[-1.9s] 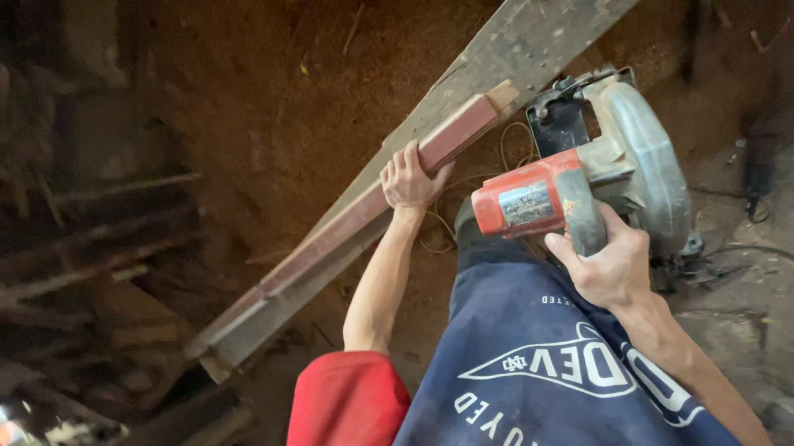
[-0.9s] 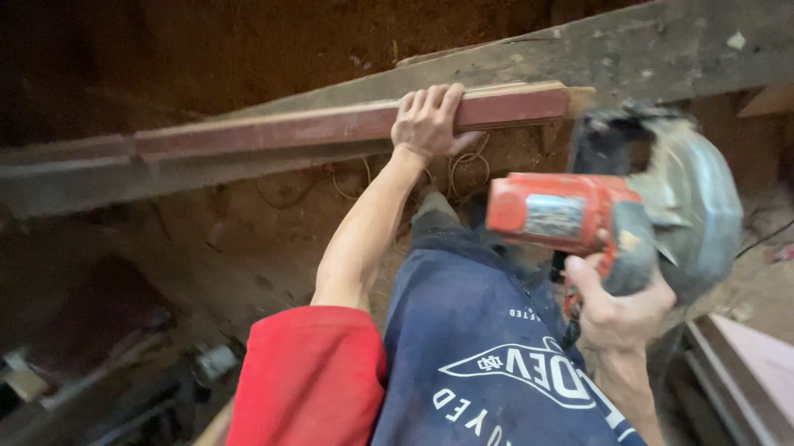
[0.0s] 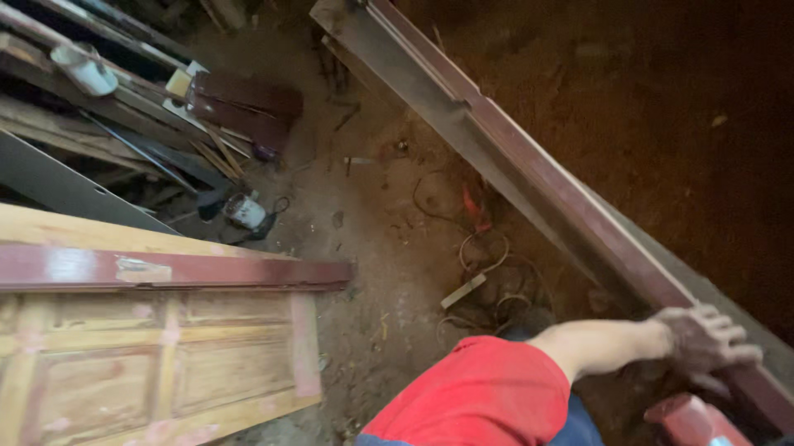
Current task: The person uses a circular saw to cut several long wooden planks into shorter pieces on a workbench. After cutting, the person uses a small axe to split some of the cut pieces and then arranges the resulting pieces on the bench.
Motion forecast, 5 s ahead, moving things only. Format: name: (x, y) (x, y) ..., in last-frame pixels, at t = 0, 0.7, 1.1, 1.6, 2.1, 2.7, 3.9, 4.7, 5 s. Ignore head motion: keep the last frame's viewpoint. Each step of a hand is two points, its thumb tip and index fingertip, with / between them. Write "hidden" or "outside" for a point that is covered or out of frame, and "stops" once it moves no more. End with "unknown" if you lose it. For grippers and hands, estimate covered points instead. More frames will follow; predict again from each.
red and grey circular saw: (697, 424) (745, 423) outside outside outside outside outside outside outside
left hand: (729, 397)/(765, 355) (712, 368)/(727, 347) (701, 369)/(738, 333) (687, 339)/(733, 314) (689, 349)/(745, 324) (687, 340)/(732, 318) (694, 341)/(738, 321) (661, 328)/(703, 308) (695, 353)/(738, 317)
right hand: (712, 350)/(742, 340) (711, 400)/(753, 398) outside (713, 441)/outside outside (732, 444)/outside (709, 443)/outside outside outside

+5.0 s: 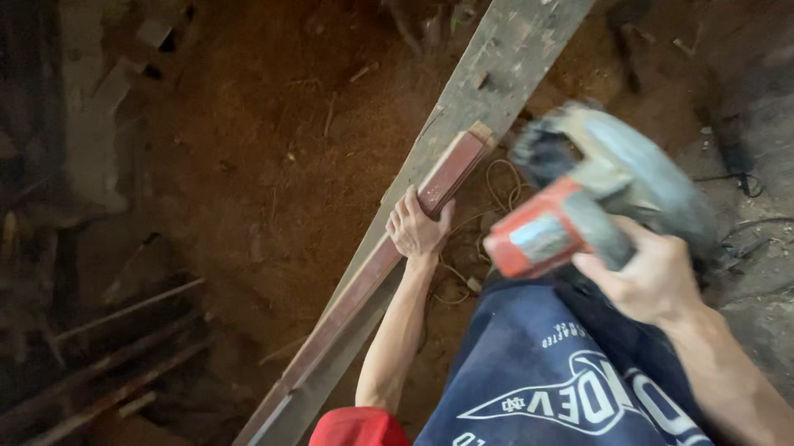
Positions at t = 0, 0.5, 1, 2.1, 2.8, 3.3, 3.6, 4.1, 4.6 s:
red and grey circular saw: (598, 192) outside outside hidden hidden hidden hidden hidden hidden
left hand: (448, 204)/(409, 186) (576, 206)/(565, 190) (671, 117)/(654, 116) (578, 210)/(568, 208) (591, 397)/(591, 398) outside outside outside outside
right hand: (582, 258)/(593, 227) (711, 162)/(739, 147) (716, 69)/(716, 72) (631, 163)/(629, 149) (538, 289)/(527, 277) (501, 366)/(503, 353) (453, 399)/(448, 387) (379, 436)/(377, 423) outside

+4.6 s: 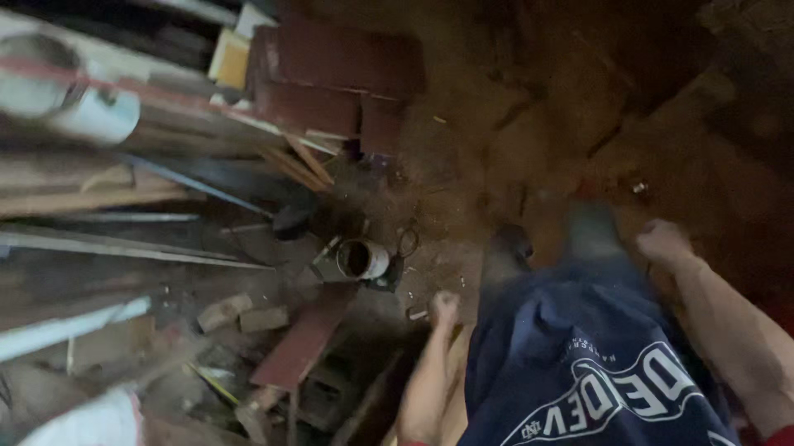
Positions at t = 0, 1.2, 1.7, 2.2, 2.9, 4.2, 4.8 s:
bundle of red notched wooden planks: hidden hidden (640, 379) (521, 202) outside outside outside
left hand: (460, 289)/(455, 290) (626, 391)/(630, 373) (674, 413)/(658, 404) (542, 190)/(532, 204) outside outside outside
right hand: (635, 237)/(644, 221) outside (642, 392)/(632, 371) (528, 204)/(505, 199) outside/(622, 436) outside outside

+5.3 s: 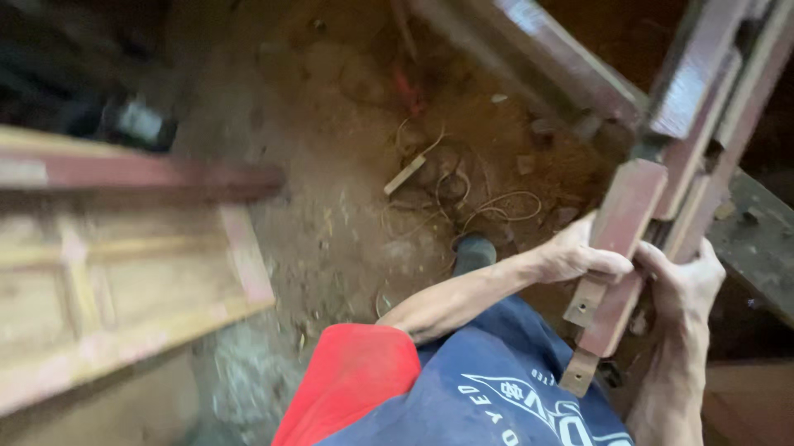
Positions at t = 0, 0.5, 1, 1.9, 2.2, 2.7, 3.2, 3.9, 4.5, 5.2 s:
bundle of red notched wooden planks: (676, 149) (416, 170) (502, 235) (545, 273) (534, 255) (555, 253) (576, 255) (608, 277) stops
red notched wooden plank: hidden hidden hidden hidden hidden (548, 237) (519, 217) (524, 240) outside outside
left hand: (626, 266)/(634, 224) (449, 227)/(451, 216) (515, 210)/(517, 215) (616, 254)/(623, 240) (603, 230)/(598, 236) (558, 236)/(555, 239) (489, 226)/(491, 221) (471, 202)/(477, 205) (757, 115)/outside outside
right hand: (641, 246)/(659, 234) (456, 207)/(477, 186) (526, 208)/(537, 226) (666, 271)/(639, 250) (660, 268)/(636, 246) (656, 255)/(637, 242) (659, 268)/(643, 255) (620, 287)/(620, 299) outside (648, 372)/(639, 367)

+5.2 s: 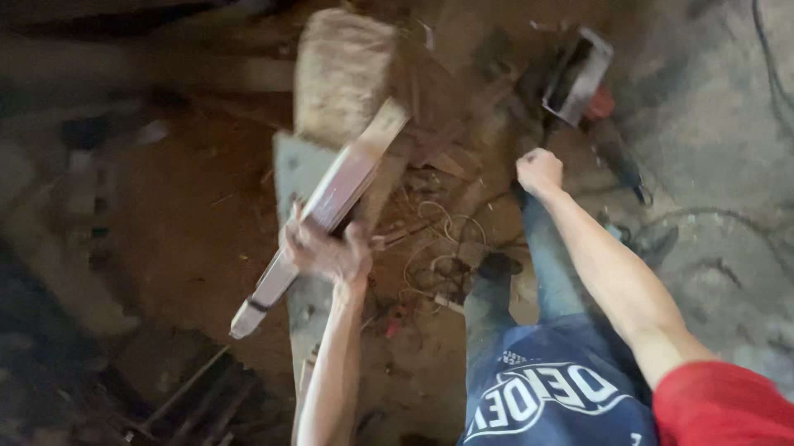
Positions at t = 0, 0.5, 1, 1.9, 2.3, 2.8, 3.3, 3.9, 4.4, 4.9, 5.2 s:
red and grey circular saw: (577, 81) (577, 81) (585, 84) (519, 186) (506, 220) (521, 295) (563, 296) (431, 294) (420, 285) (420, 278) (420, 272)
red notched wooden plank: (323, 217) (332, 208) (343, 199) (301, 245) (297, 257) (302, 252) (299, 254) (304, 257) (298, 261) stops
left hand: (345, 223)/(295, 214) (352, 192)/(314, 180) (354, 209)/(308, 203) (342, 220)/(297, 213) (346, 222)/(303, 214) (350, 221)/(308, 213) (347, 227)/(303, 216) (352, 227)/(321, 204) (354, 244)/(317, 212) stops
right hand: (521, 160)/(521, 161) (522, 139)/(525, 135) (554, 132)/(557, 124) (508, 208)/(517, 189) (497, 245)/(502, 242) (487, 315)/(494, 301) (520, 351)/(536, 322) (393, 386)/(397, 344) (368, 380)/(369, 328) (366, 374)/(368, 318) (367, 368)/(368, 313)

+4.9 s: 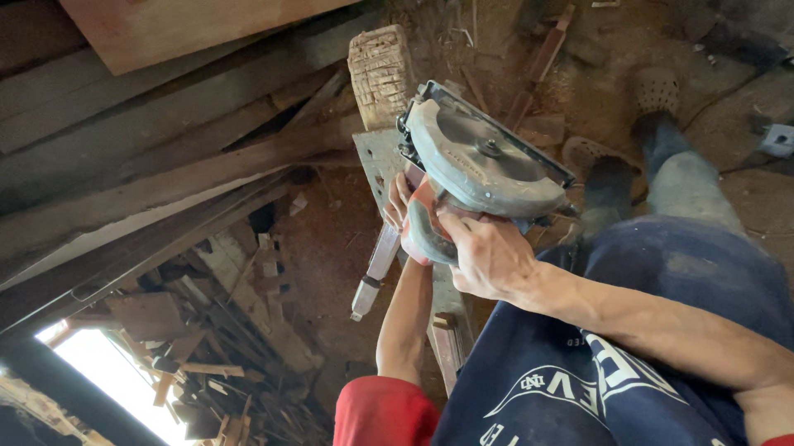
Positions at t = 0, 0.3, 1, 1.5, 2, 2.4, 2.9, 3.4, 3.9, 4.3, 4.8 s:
red and grey circular saw: (474, 167) (472, 161) (449, 158) (471, 176) (528, 203) (510, 196) (487, 179) (476, 170) (484, 174) (685, 215) (675, 218)
red notched wooden plank: (397, 217) (396, 216) (400, 219) (395, 213) (402, 204) (401, 204) (399, 214) (392, 214) (397, 212) (384, 236) (404, 225)
left hand: (435, 193)/(400, 173) (432, 193)/(400, 175) (434, 182)/(413, 169) (439, 191)/(413, 173) (425, 184)/(397, 169) (453, 208)/(430, 182) (436, 194)/(402, 173) (433, 192)/(405, 172) (433, 184)/(411, 167) (417, 195)/(393, 201) (426, 213)/(396, 232)
right hand: (457, 261)/(443, 211) (455, 255)/(440, 205) (443, 235)/(426, 196) (454, 253)/(449, 211) (492, 287)/(491, 240) (482, 282)/(473, 237) (461, 265)/(451, 225) (452, 258)/(441, 218) (495, 242)/(486, 202) (669, 243)/(670, 217) (669, 237)/(668, 229)

